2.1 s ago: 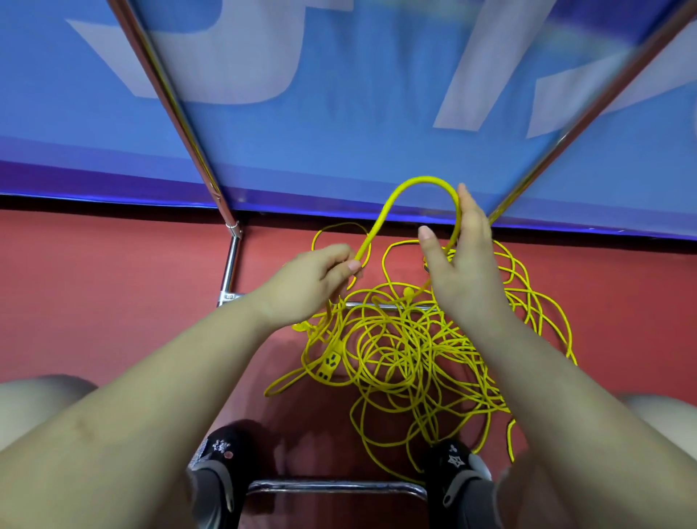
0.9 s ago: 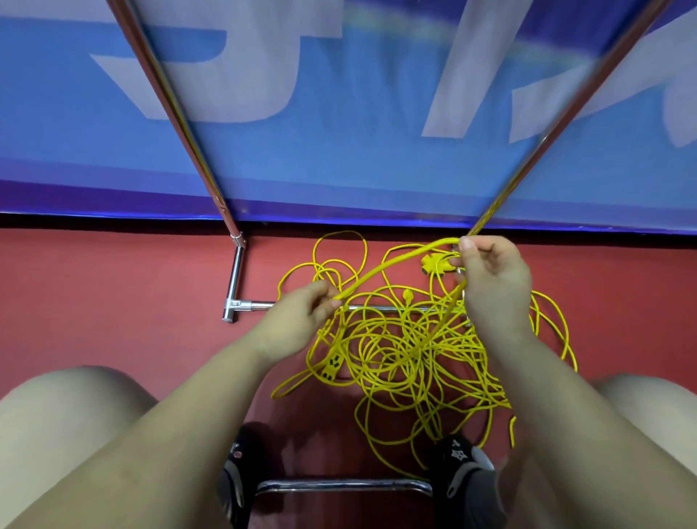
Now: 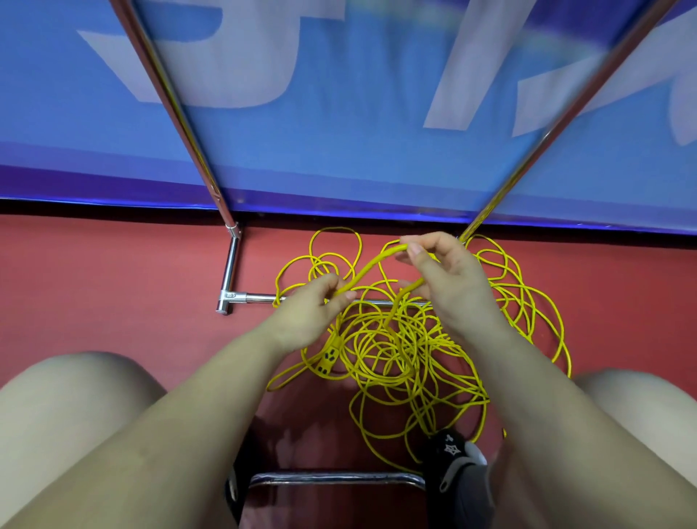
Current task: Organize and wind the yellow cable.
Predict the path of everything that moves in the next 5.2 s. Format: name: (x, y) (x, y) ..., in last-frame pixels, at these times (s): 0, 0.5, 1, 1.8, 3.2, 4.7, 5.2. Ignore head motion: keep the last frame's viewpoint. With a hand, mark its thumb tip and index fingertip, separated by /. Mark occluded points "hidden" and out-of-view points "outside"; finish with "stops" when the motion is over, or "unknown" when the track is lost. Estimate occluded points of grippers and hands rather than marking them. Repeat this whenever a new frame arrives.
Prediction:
yellow extension cable: (401, 344) (399, 343) (389, 360) (392, 362) (392, 364) (395, 341) (398, 354)
left hand: (354, 291)/(343, 302) (335, 253)/(344, 265) (325, 227)/(340, 231) (344, 251)/(344, 263) (333, 233)/(347, 243) (337, 290)/(327, 296) (352, 274)/(350, 276)
right hand: (405, 244)/(400, 246) (391, 267)/(393, 250) (354, 296)/(362, 295) (353, 314)/(354, 290) (346, 308)/(343, 309) (438, 223)/(437, 219) (366, 283)/(362, 275)

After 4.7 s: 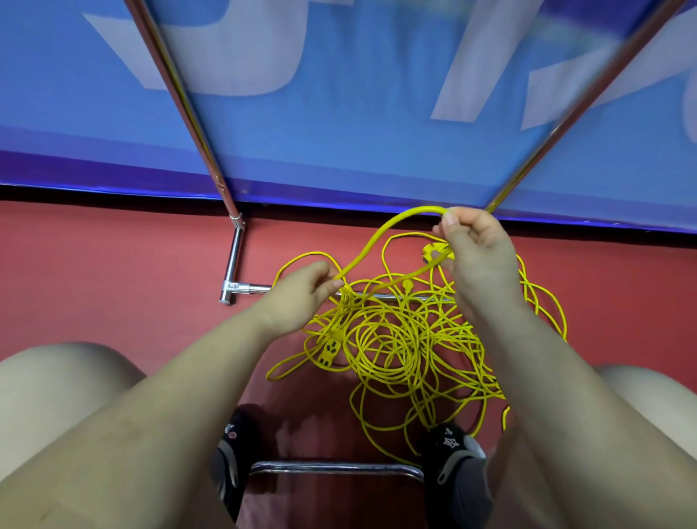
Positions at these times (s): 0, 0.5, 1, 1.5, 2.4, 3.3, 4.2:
left hand: (341, 281)/(330, 287) (356, 264)/(354, 266) (348, 276)/(341, 283) (337, 261)/(340, 264) (340, 287)/(326, 295) (349, 289)/(337, 299) (362, 285)/(346, 309)
right hand: (443, 215)/(443, 211) (370, 275)/(366, 266) (404, 237)/(398, 234) (425, 233)/(430, 188) (465, 228)/(458, 214) (461, 214)/(462, 212) (411, 237)/(415, 242)

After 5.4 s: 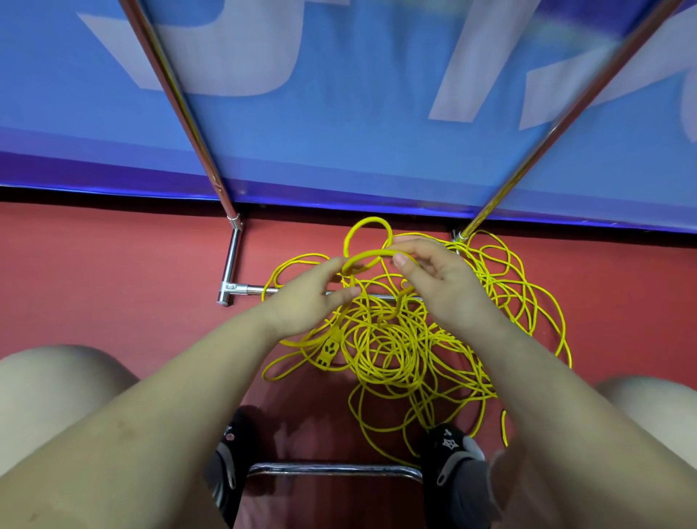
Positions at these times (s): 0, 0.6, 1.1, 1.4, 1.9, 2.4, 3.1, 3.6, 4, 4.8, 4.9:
left hand: (360, 289)/(364, 268) (355, 265)/(356, 271) (359, 290)/(338, 299) (350, 289)/(351, 290) (358, 285)/(349, 298) (326, 252)/(320, 262) (342, 285)/(330, 298) (370, 263)/(367, 270) (333, 280)/(328, 284) (346, 277)/(342, 285) (337, 275)/(332, 282)
right hand: (392, 257)/(383, 248) (393, 260)/(393, 236) (419, 236)/(417, 236) (421, 247)/(425, 226) (444, 236)/(439, 238) (437, 253)/(440, 254) (411, 247)/(403, 244) (380, 273)/(375, 265) (454, 244)/(449, 239) (416, 250)/(413, 243) (438, 236)/(434, 231)

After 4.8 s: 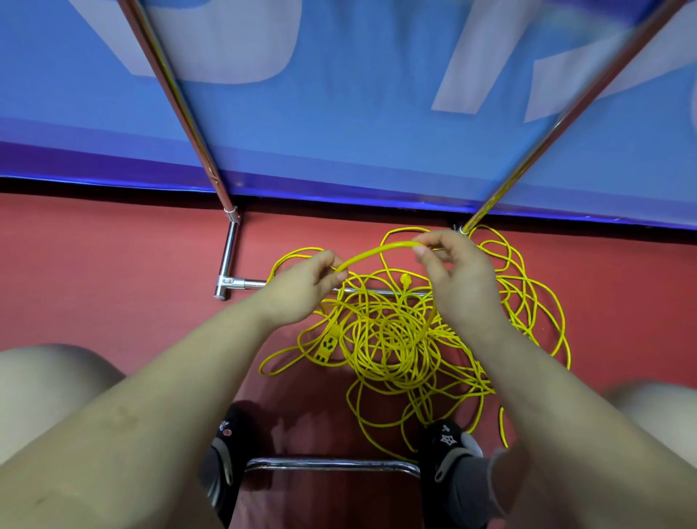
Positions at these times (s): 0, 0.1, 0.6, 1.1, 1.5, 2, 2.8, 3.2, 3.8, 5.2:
yellow extension cable: (397, 333) (396, 332) (401, 330) (399, 329) (398, 335) (398, 331) (402, 331) (404, 331) (401, 323) (438, 414)
left hand: (346, 273)/(341, 281) (336, 271)/(331, 278) (361, 259)/(345, 213) (352, 274)/(343, 279) (372, 259)/(375, 263) (343, 263)/(330, 279) (333, 268)/(318, 286) (366, 239)/(364, 254) (365, 259)/(351, 275) (340, 336)/(341, 357)
right hand: (418, 246)/(414, 239) (441, 231)/(437, 227) (433, 226)/(432, 223) (457, 216)/(453, 214) (384, 265)/(380, 242) (448, 236)/(442, 232) (466, 220)/(462, 228) (406, 245)/(422, 201) (446, 209)/(442, 209) (502, 325)/(496, 298)

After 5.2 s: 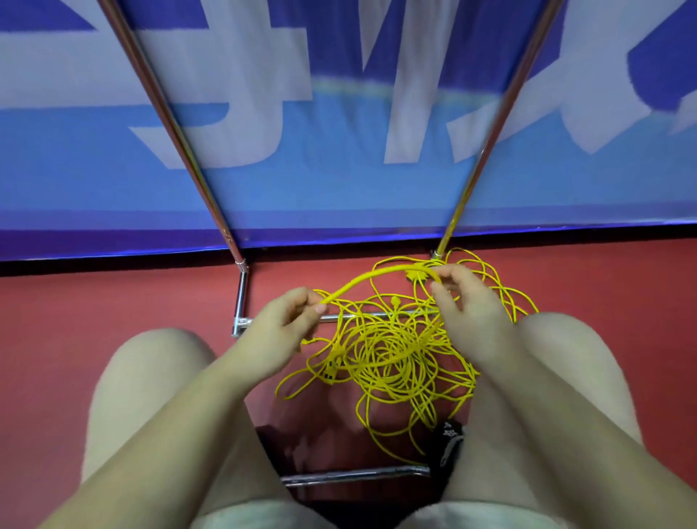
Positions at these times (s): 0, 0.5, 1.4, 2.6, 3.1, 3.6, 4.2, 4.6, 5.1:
yellow extension cable: (394, 349) (401, 394) (392, 363) (387, 349) (384, 343) (383, 346) (388, 345) (390, 341) (390, 348)
left hand: (324, 305)/(325, 317) (378, 318)/(378, 329) (359, 323)/(363, 322) (363, 310)/(364, 321) (339, 311)/(330, 312) (353, 297)/(361, 309) (362, 311)/(356, 331) (334, 306)/(331, 309) (353, 303)/(356, 303)
right hand: (427, 287)/(423, 271) (380, 312)/(376, 318) (374, 329)/(369, 310) (369, 304)/(371, 302) (415, 261)/(415, 261) (369, 302)/(364, 287) (371, 295)/(380, 295) (438, 249)/(443, 255) (370, 306)/(365, 291)

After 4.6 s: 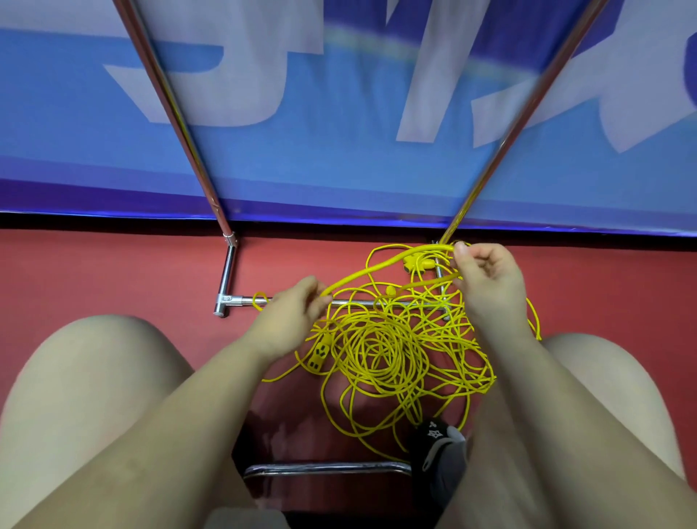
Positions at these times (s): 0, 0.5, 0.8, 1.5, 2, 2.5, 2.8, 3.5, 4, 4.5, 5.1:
left hand: (328, 297)/(326, 301) (352, 297)/(355, 299) (358, 304)/(354, 316) (335, 301)/(325, 310) (354, 296)/(354, 309) (333, 307)/(322, 316) (335, 287)/(331, 300) (344, 312)/(331, 322) (360, 291)/(370, 304) (372, 303)/(351, 329) (362, 307)/(354, 322)
right hand: (456, 245)/(461, 252) (371, 303)/(367, 284) (368, 299)/(376, 302) (434, 253)/(430, 261) (368, 300)/(372, 300) (415, 260)/(412, 262) (431, 256)/(435, 242) (414, 256)/(409, 259) (367, 303)/(361, 278) (394, 272)/(392, 274) (375, 304)/(371, 285)

